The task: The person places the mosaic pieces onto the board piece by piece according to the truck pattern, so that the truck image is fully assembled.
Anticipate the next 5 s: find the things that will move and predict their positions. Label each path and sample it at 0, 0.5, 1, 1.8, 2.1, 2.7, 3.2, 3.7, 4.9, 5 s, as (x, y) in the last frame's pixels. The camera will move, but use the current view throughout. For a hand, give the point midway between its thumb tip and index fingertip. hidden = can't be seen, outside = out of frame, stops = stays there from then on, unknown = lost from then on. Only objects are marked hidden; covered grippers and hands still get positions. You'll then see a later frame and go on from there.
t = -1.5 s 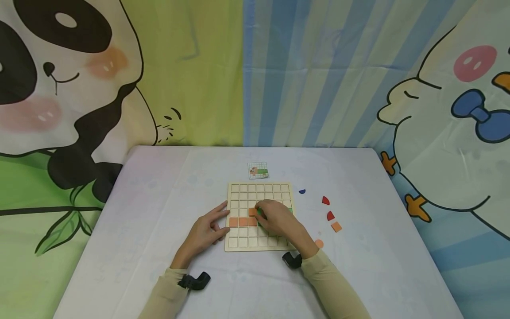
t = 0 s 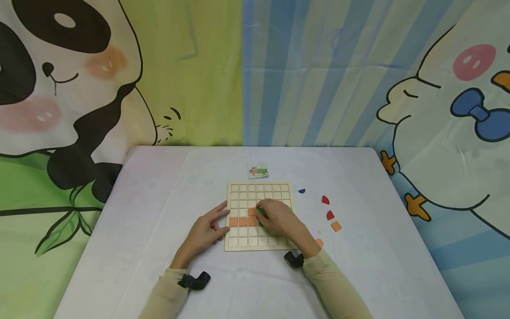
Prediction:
orange square tile: (336, 226) (336, 226) (336, 226) hidden hidden (336, 227) (338, 228) (337, 227) (328, 220) (326, 219)
right hand: (254, 214) (266, 215) (283, 217) (315, 222) (326, 225) (334, 229) (339, 232) (338, 231) (328, 225) (326, 224)

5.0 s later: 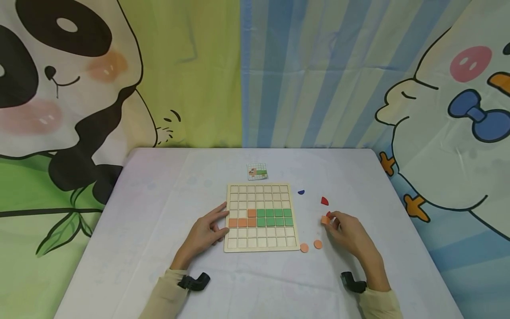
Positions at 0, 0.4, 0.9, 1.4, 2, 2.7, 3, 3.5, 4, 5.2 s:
orange square tile: (325, 220) (315, 218) (302, 217) (289, 215) (278, 212) (264, 209) (260, 208) (255, 205) stops
right hand: (325, 225) (315, 223) (303, 220) (289, 218) (277, 216) (263, 211) (258, 210) (253, 207) stops

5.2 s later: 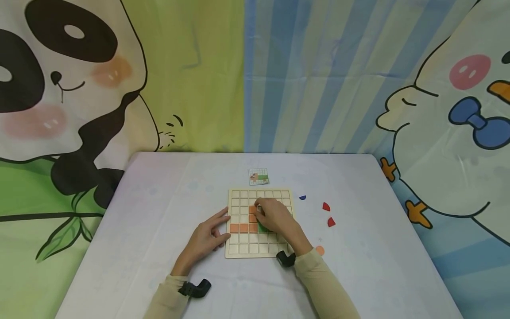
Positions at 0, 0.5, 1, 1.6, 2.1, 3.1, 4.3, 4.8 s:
right hand: (251, 210) (261, 210) (279, 206) (293, 202) (296, 202) (305, 199) (307, 203) (301, 205)

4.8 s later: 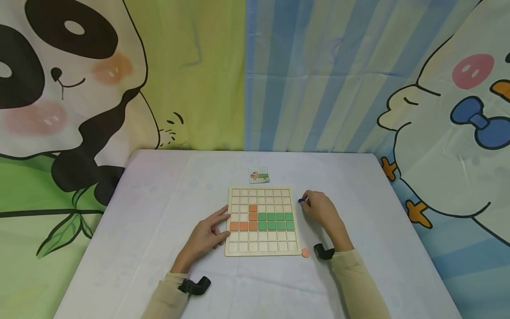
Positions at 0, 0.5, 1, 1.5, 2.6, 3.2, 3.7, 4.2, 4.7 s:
blue semicircle tile: (302, 200) (287, 201) (271, 206) (257, 212) (245, 216) stops
right hand: (301, 203) (285, 206) (268, 209) (255, 216) (244, 220) (243, 220) (242, 220) (254, 220) (276, 221)

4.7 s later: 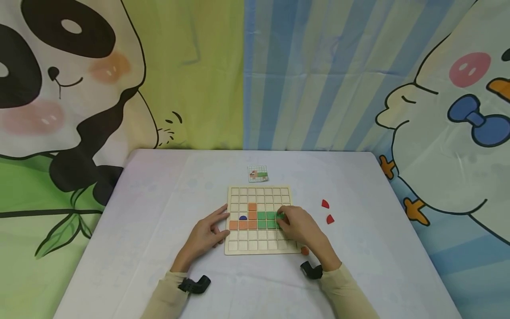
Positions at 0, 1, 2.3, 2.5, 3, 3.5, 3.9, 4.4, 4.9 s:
red quarter-circle tile: (331, 219) hidden (330, 219) (329, 219) (329, 219) (327, 218) (321, 215) (305, 213) (289, 210)
right hand: (275, 220) (315, 220) (331, 221) (330, 222) (330, 222) (328, 222) (322, 219) (307, 215) (288, 213)

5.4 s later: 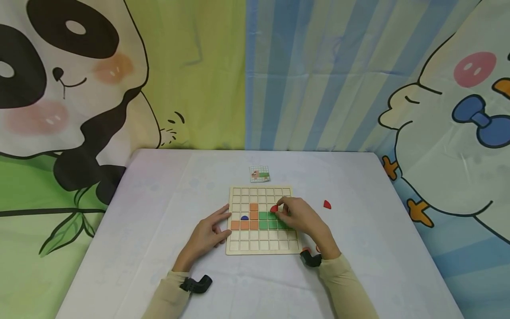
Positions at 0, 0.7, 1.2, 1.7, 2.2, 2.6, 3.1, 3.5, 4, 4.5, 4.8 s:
red quarter-circle tile: (274, 209) (257, 208) (251, 207) (247, 207) stops
right hand: (274, 212) (257, 211) (250, 208) (246, 208) (245, 207) (245, 208) (254, 207) (272, 207) (298, 206) (318, 206) (323, 206)

